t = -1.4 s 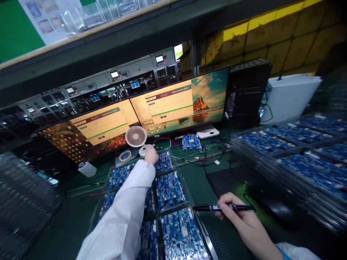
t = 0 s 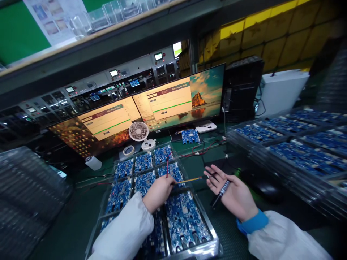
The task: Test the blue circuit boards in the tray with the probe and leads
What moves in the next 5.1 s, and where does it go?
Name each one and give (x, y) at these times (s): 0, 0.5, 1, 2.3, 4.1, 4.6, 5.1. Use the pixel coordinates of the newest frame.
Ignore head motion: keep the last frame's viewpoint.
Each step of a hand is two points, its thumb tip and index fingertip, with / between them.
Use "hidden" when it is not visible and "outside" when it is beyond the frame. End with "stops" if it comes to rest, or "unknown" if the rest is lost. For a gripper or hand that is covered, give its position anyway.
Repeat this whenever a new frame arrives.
black marker pen: (222, 191) (226, 188) (225, 187) (224, 189) (212, 184) (195, 180) (169, 174)
black marker cap: (215, 202) (217, 197) (217, 196) (217, 198) (197, 191) (158, 208) (120, 225)
yellow test lead: (189, 180) (186, 169) stops
red and black test lead: (168, 163) (168, 163) (168, 163) (153, 154) (160, 155) stops
left hand: (173, 186)/(178, 186) (171, 174)/(173, 173) (172, 175)/(174, 174) (149, 170)/(150, 170) (154, 174)/(153, 165) unknown
right hand: (223, 174)/(212, 166) (228, 173)/(218, 163) (227, 175)/(217, 164) (225, 176)/(220, 167) (214, 173)/(207, 173) unknown

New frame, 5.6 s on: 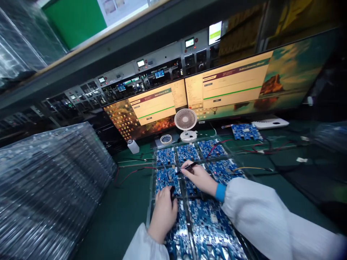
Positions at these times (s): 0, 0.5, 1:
black marker pen: (189, 167) (180, 169) (179, 170)
right hand: (180, 169)/(182, 170) (171, 171)/(173, 172) (170, 172)/(172, 173)

